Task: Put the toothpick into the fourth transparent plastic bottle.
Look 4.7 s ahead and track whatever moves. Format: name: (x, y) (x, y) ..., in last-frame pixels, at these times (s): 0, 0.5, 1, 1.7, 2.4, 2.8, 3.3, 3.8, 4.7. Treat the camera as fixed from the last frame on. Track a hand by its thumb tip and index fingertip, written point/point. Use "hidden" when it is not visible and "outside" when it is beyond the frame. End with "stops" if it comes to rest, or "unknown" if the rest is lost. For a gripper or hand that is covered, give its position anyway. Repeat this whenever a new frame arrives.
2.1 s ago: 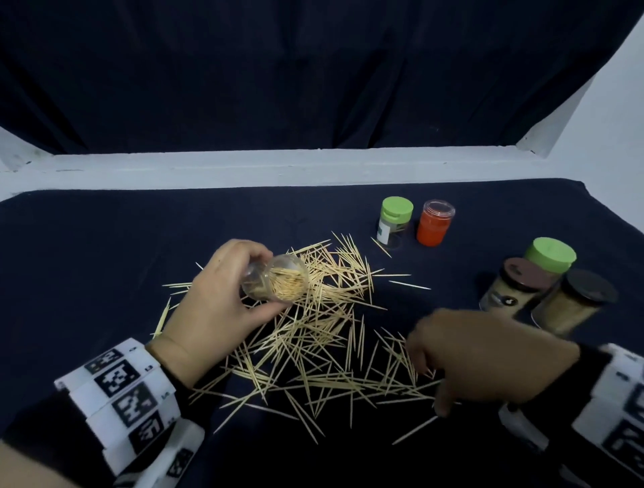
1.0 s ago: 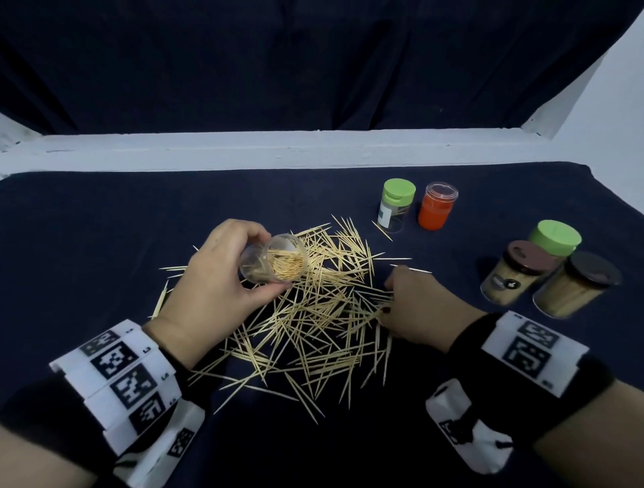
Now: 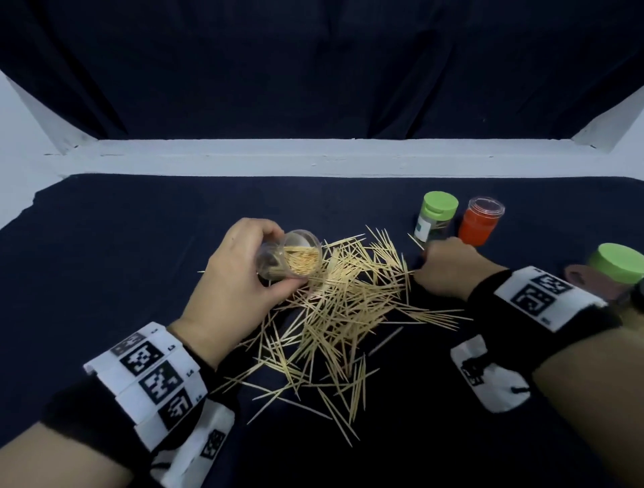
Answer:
clear open plastic toothpick bottle: (290, 257) (243, 246) (252, 249) (265, 268) (278, 271) (275, 270) (276, 266) (276, 265) (275, 259)
pile of loose wooden toothpicks: (337, 307) (311, 304) (300, 305) (315, 308) stops
bunch of wooden toothpicks: hidden hidden (314, 279) (324, 271) (304, 269) (297, 262) (290, 263) (289, 263) (287, 254)
left hand: (307, 278)/(286, 238) (268, 267)/(238, 229) (272, 269)/(246, 232) (282, 285)/(262, 254) (296, 290)/(283, 255) (302, 286)/(281, 252) (301, 289)/(283, 249) (301, 288)/(287, 249) (301, 281)/(284, 244)
right hand: (415, 268)/(425, 265) (353, 269)/(330, 272) (300, 317)/(332, 279) (336, 290)/(341, 276) (339, 253)/(339, 270) (310, 272)/(281, 239) (300, 266)/(288, 253) (299, 258)/(288, 248) (289, 248)/(287, 248)

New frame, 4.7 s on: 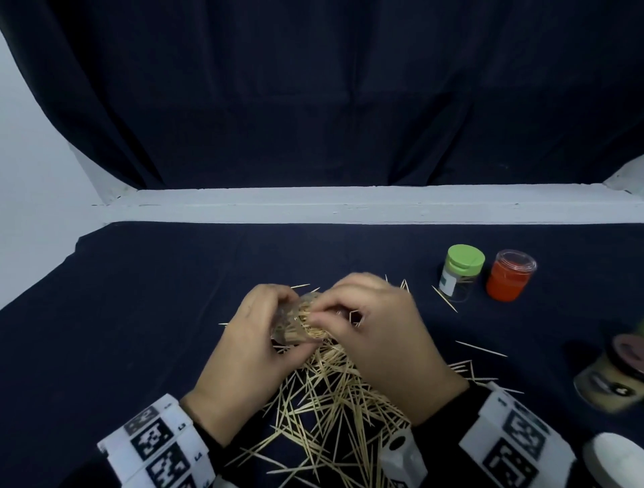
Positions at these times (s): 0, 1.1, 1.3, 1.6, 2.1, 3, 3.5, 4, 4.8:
clear open plastic toothpick bottle: (295, 322) (302, 320) (301, 319) (298, 317) (300, 318) (294, 317) (256, 323) (259, 329) (262, 329)
pile of loose wooden toothpicks: (334, 402) (334, 402) (334, 402) (334, 402) (334, 402) (334, 402) (334, 402) (322, 418) (298, 422)
bunch of wooden toothpicks: (307, 322) (311, 324) (313, 322) (309, 322) (312, 321) (307, 317) (265, 323) hidden hidden
left hand: (320, 345)/(304, 307) (319, 346)/(306, 303) (313, 344)/(301, 302) (319, 342)/(298, 297) (313, 342)/(300, 297) (318, 340)/(303, 297) (281, 348)/(252, 312) stops
right hand: (309, 316)/(307, 315) (314, 326)/(304, 324) (322, 312)/(316, 315) (327, 313)/(311, 309) (324, 305)/(313, 304) (318, 345)/(291, 324) (450, 384)/(448, 336) (394, 348)/(385, 340) (359, 367)/(360, 342)

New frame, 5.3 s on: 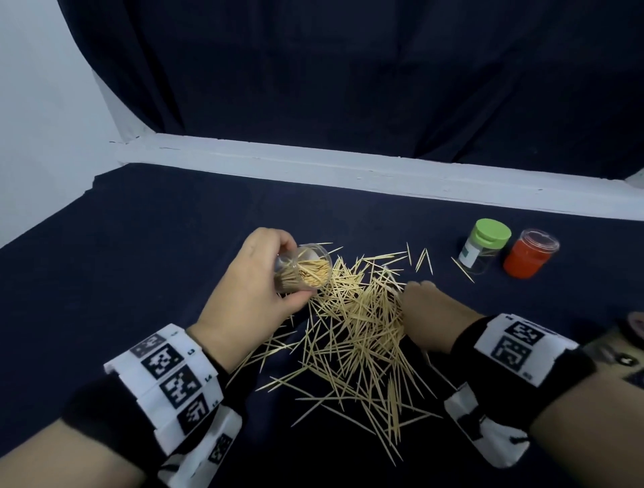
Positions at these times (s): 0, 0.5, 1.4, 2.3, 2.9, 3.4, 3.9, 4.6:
clear open plastic toothpick bottle: (303, 270) (302, 269) (307, 275) (304, 279) (307, 281) stops
pile of loose wooden toothpicks: (357, 324) (351, 328) (389, 323) stops
bunch of wooden toothpicks: hidden (360, 299) (372, 267) (333, 269) (328, 278) (326, 283) (325, 281) (328, 275)
left hand: (314, 291)/(297, 254) (316, 291)/(298, 254) (320, 294)/(305, 258) (323, 299)/(308, 262) (322, 303)/(312, 264) (331, 313)/(318, 270) (328, 310)/(317, 270) (334, 305)/(326, 262)
right hand: (404, 316)/(404, 312) (324, 313)/(380, 318) (390, 280)/(392, 283) (372, 270)/(356, 269) (338, 295)/(324, 247) (327, 282)/(318, 268) (333, 276)/(328, 272) (336, 276)/(332, 262)

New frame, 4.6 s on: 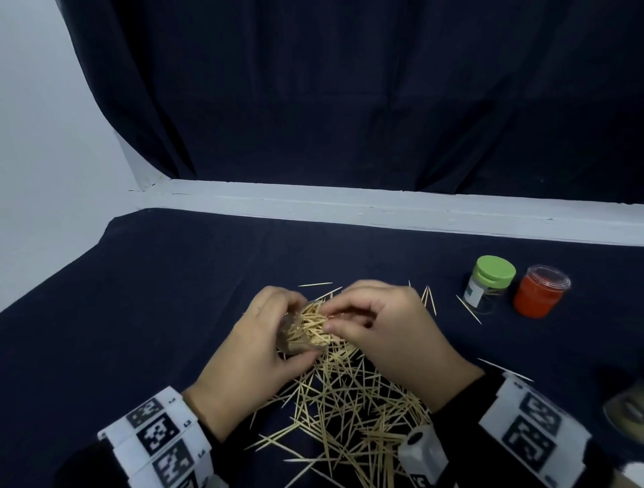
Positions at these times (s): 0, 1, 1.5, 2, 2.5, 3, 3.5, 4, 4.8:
clear open plastic toothpick bottle: (300, 334) (300, 329) (305, 334) (310, 333) (303, 321) (300, 321) (300, 320) (302, 324) (308, 328)
left hand: (323, 356)/(314, 313) (324, 354)/(308, 309) (331, 359)/(318, 313) (331, 359)/(320, 313) (323, 347)/(307, 302) (318, 342)/(306, 300) (315, 344)/(302, 297) (319, 347)/(308, 302) (323, 352)/(307, 308)
right hand: (323, 328)/(318, 314) (311, 351)/(311, 293) (324, 319)/(314, 315) (329, 334)/(324, 306) (325, 312)/(321, 310) (312, 336)/(306, 338) (333, 322)/(319, 322) (322, 319)/(311, 321) outside/(479, 425)

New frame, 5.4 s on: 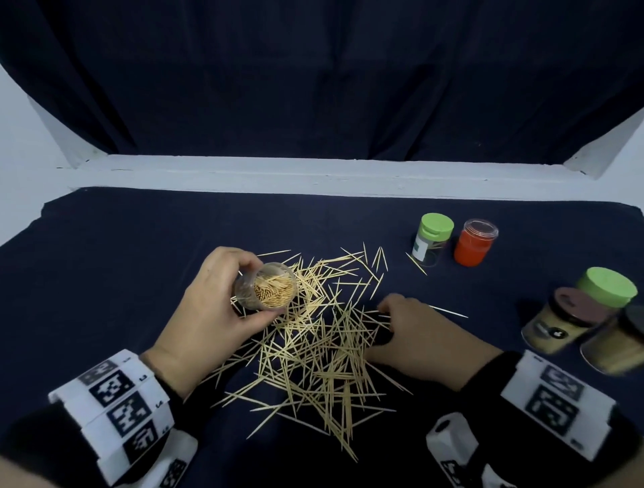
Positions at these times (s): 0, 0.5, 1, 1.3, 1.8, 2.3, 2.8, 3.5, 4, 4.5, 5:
clear open plastic toothpick bottle: (266, 288) (267, 288) (268, 290) (272, 291) (272, 291) (273, 293) (281, 297) (280, 296) (280, 296) (280, 295) (277, 291)
pile of loose wooden toothpicks: (322, 344) (313, 325) (318, 310) (316, 319) (310, 318) stops
bunch of wooden toothpicks: hidden hidden (355, 329) (354, 326) (353, 316) (358, 291) (301, 281) (297, 290) (303, 283) (293, 292) (292, 282)
left hand: (284, 312)/(265, 270) (283, 313)/(264, 271) (285, 312)/(267, 272) (288, 315)/(272, 276) (289, 315)/(272, 276) (290, 317)/(275, 277) (291, 323)/(283, 278) (299, 321)/(286, 279) (297, 318)/(284, 279) (300, 320)/(285, 283) (296, 315)/(277, 274)
right hand: (356, 355)/(376, 314) (319, 362)/(352, 332) (353, 301)/(396, 319) (336, 346)/(371, 319) (365, 326)/(371, 325) (381, 301)/(370, 296) (338, 285)/(317, 282) (327, 292)/(306, 282) (305, 298)/(298, 230) (298, 283)/(289, 285) (299, 282)/(300, 266)

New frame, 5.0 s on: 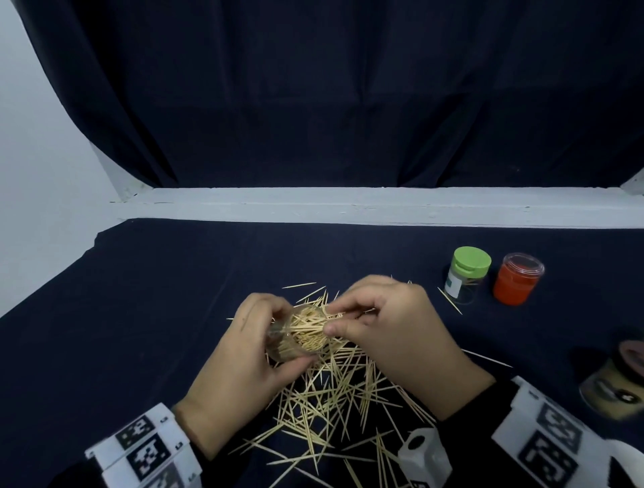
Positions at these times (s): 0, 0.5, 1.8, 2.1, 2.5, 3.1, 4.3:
clear open plastic toothpick bottle: (297, 335) (294, 334) (291, 338) (290, 328) (285, 325) (257, 312) (270, 318)
pile of loose wooden toothpicks: (327, 387) (327, 387) (327, 387) (327, 387) (328, 379) (303, 365) (314, 367)
bunch of wooden toothpicks: (312, 328) (308, 329) (302, 338) (301, 327) hidden hidden hidden
left hand: (317, 362)/(298, 317) (316, 359)/(299, 317) (317, 364)/(303, 320) (306, 355)/(288, 311) (303, 350)/(281, 309) (277, 332)/(251, 299) (286, 339)/(265, 305)
right hand: (319, 328)/(320, 311) (307, 330)/(306, 304) (299, 346)/(287, 344) (361, 346)/(361, 310) (371, 382)/(373, 363) (331, 319)/(292, 297) (352, 368)/(336, 311)

